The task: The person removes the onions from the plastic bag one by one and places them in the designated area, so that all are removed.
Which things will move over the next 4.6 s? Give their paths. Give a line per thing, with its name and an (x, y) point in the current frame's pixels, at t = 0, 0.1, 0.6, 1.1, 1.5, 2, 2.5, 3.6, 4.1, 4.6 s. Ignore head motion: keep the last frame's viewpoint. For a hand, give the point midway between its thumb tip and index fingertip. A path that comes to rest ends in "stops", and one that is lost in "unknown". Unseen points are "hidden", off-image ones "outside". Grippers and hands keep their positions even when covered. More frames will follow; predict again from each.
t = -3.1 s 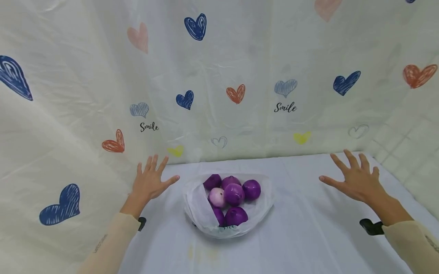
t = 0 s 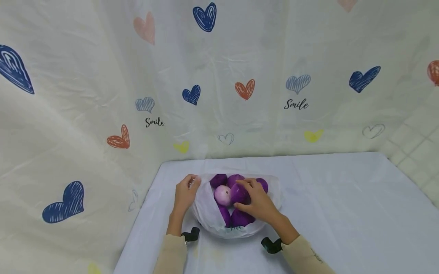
purple onion: (239, 193) (239, 193) (238, 196) (239, 195) (241, 190) (248, 183) (259, 175) (280, 167) (287, 167) (294, 169)
left hand: (206, 179) (205, 179) (204, 178) (203, 179) (203, 183) (200, 186) (200, 189) (201, 195) stops
right hand: (241, 194) (240, 194) (240, 196) (241, 195) (243, 190) (250, 184) (263, 174) (284, 167) (292, 166) (300, 168)

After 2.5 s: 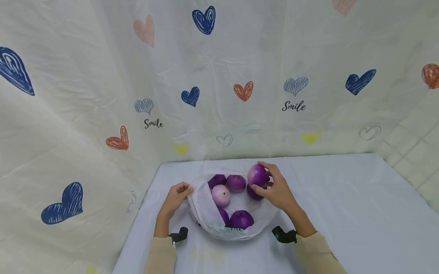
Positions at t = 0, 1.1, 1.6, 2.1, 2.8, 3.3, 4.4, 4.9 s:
purple onion: (258, 176) (278, 168) (286, 168) (293, 170) (298, 175) (297, 176) stops
right hand: (261, 175) (283, 168) (290, 167) (298, 169) (303, 173) (303, 175) stops

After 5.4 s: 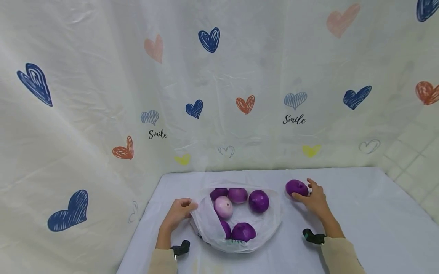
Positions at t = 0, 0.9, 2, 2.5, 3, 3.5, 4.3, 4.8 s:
purple onion: (259, 201) (259, 201) (258, 201) (256, 205) (255, 206) (254, 206) (259, 197) (266, 189)
right hand: (307, 186) (274, 188) (261, 203) (261, 206) (260, 207) (259, 207) (264, 197) (273, 191)

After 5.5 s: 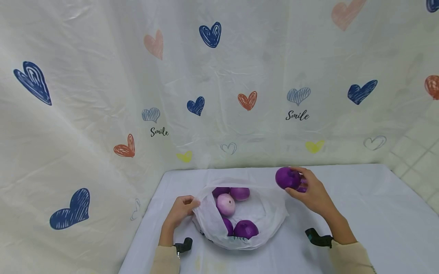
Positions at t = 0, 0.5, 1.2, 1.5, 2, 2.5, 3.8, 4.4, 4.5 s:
purple onion: (288, 179) (300, 176) (313, 176) (317, 178) (319, 181) (322, 183) (323, 188) stops
right hand: (296, 180) (307, 176) (321, 175) (323, 177) (326, 179) (329, 182) (331, 186) stops

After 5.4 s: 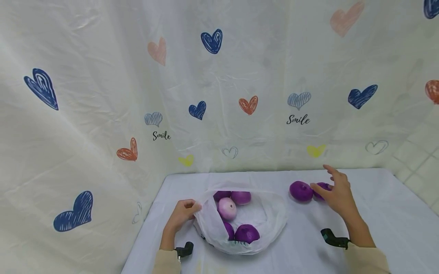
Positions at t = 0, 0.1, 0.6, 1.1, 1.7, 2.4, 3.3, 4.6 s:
purple onion: (247, 234) (247, 234) (247, 234) (247, 234) (247, 234) (246, 235) (246, 234) (252, 217)
right hand: (324, 175) (317, 175) (280, 186) (256, 210) (251, 231) (251, 238) (251, 236) (257, 217)

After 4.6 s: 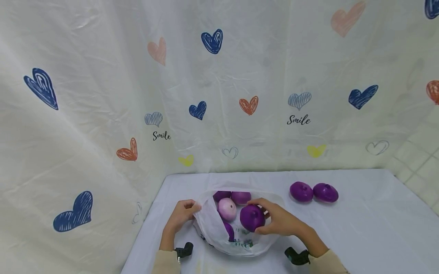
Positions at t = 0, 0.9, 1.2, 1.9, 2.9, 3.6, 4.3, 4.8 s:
purple onion: (252, 218) (263, 205) (268, 201) (282, 192) (300, 185) (314, 183) (332, 183) (347, 187)
right hand: (257, 217) (268, 204) (273, 200) (288, 192) (306, 185) (321, 182) (339, 181) (357, 184)

